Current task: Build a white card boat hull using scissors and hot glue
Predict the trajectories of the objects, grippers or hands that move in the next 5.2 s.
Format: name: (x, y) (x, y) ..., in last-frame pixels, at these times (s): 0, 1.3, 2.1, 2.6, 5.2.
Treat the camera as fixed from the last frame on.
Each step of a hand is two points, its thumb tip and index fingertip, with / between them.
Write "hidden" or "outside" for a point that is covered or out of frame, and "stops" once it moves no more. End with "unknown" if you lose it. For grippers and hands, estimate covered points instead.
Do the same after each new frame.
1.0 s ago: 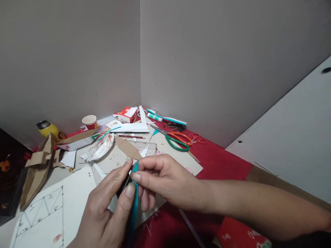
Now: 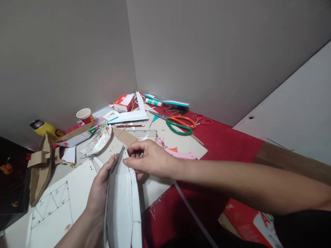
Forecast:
white card hull cutout with teal and black printed back: (122, 207) (133, 194) (130, 198) (130, 188) hidden
white leaf-shaped card piece: (122, 205) (133, 193) (129, 198) (130, 191) hidden
brown cardboard boat model: (40, 167) (40, 167) (40, 167) (40, 167) (53, 210)
left hand: (115, 158)/(121, 157) (123, 158)/(125, 153) (119, 160)/(122, 161) (119, 163)/(123, 156) unknown
right hand: (126, 163)/(133, 164) (126, 162)/(129, 159) (124, 165)/(130, 169) (55, 164)/(54, 159) (63, 218)/(73, 189)

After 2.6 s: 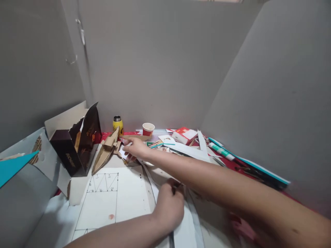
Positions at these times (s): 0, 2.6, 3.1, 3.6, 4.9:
brown cardboard boat model: (107, 149) (129, 187) (129, 187) (128, 163) (118, 144)
right hand: (124, 149)/(122, 144) (155, 204)/(155, 183) (156, 200)/(155, 183) (144, 165)/(146, 162) (228, 173)/(235, 191)

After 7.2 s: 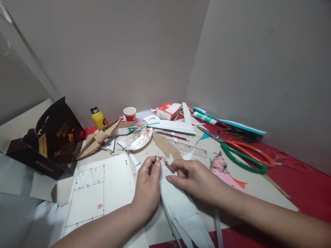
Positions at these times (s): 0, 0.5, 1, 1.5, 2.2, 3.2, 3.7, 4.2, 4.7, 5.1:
white card hull cutout with teal and black printed back: (176, 210) (169, 203) (164, 202) stops
white leaf-shaped card piece: (182, 207) (192, 201) (200, 189) (167, 177) (152, 163) (156, 159) (152, 156) (164, 170) (148, 152) (144, 147)
large scissors with green and orange handles: (239, 152) (239, 152) (239, 152) (239, 152) (233, 145) (232, 135) (232, 128) (227, 114) (223, 103) (216, 162)
small red scissors: (289, 160) (289, 160) (289, 160) (289, 160) hidden hidden (196, 158) (190, 154) hidden hidden
left hand: (160, 161)/(165, 163) (157, 159)/(161, 162) (152, 149)/(150, 142) (169, 160)/(168, 153) (154, 152)/(152, 149) (158, 149)/(153, 139) (154, 146)/(149, 140) (167, 155)/(165, 143) (151, 144)/(147, 140) (145, 138)/(144, 136)
right hand: (169, 177)/(174, 179) (175, 170)/(182, 175) (185, 150)/(189, 157) (222, 171)/(222, 170) (240, 150)/(245, 148) unknown

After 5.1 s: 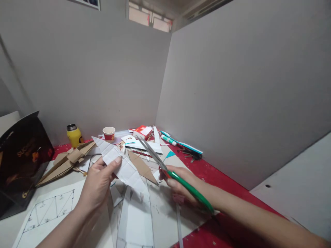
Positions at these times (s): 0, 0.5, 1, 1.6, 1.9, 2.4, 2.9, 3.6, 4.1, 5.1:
white leaf-shaped card piece: (120, 165) (127, 171) (129, 172) (128, 173) (128, 174) (130, 178) (131, 179) (134, 184) (139, 193) (120, 213)
large scissors with green and orange handles: (173, 176) (169, 193) (169, 196) (170, 198) (169, 198) (170, 201) (167, 202) (165, 204) (162, 203) (158, 169)
left hand: (122, 158)/(121, 156) (127, 161)/(124, 159) (129, 162)/(127, 159) (130, 163)/(128, 160) (129, 162)/(128, 165) (131, 165)/(131, 169) (132, 164)/(131, 168) (133, 169)/(133, 175) (138, 174)/(140, 174) (139, 202)/(150, 196)
right hand: (165, 179)/(165, 183) (164, 203)/(160, 200) (165, 207)/(165, 205) (164, 208)/(173, 209) (165, 208)/(176, 211) (167, 208)/(170, 212) (163, 210)/(172, 215) (158, 212)/(161, 214) (154, 214)/(158, 215) (156, 192)/(161, 184)

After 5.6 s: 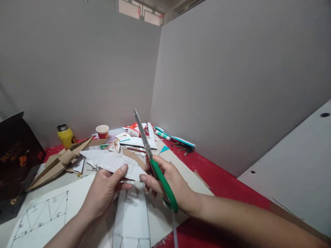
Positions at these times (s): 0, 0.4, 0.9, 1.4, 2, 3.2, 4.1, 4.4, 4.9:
white leaf-shaped card piece: (116, 164) (113, 163) (118, 167) (117, 167) (119, 168) (120, 175) (120, 174) (121, 177) (121, 178)
large scissors with green and orange handles: (155, 165) (171, 184) (167, 196) (166, 196) (166, 198) (163, 203) (162, 201) stops
left hand: (130, 165)/(132, 169) (125, 164)/(125, 166) (130, 168)/(127, 179) (130, 168)/(128, 175) (132, 170)/(131, 178) (127, 165)/(127, 153) (126, 164)/(124, 153) (128, 166)/(125, 153) (127, 167)/(127, 154)
right hand: (139, 176)/(148, 171) (165, 195)/(165, 191) (161, 209)/(166, 206) (161, 209)/(163, 205) (161, 209)/(169, 210) (156, 211)/(165, 212) (155, 211)/(162, 212) (155, 213)/(160, 211) (154, 212)/(163, 214)

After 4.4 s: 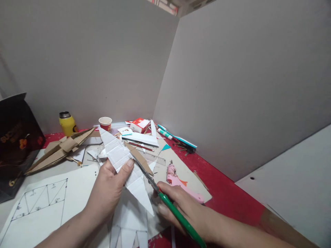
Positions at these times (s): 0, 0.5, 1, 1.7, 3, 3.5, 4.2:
white leaf-shaped card piece: (125, 169) (125, 170) (130, 174) (131, 177) (117, 171) (149, 215) (131, 221)
large scissors with green and orange handles: (163, 197) (162, 198) (161, 197) (160, 196) (190, 166) (194, 169) (194, 169)
left hand: (134, 159)/(130, 145) (133, 159)/(132, 147) (137, 162)/(137, 151) (139, 163)/(138, 153) (129, 158)/(128, 154) (158, 194)/(144, 199) (123, 186)/(121, 189)
right hand: (156, 207)/(161, 206) (155, 205)/(163, 209) (153, 204)/(161, 206) (152, 202)/(161, 205) (190, 168)/(195, 169) (152, 174)/(151, 171) (137, 186)/(140, 185)

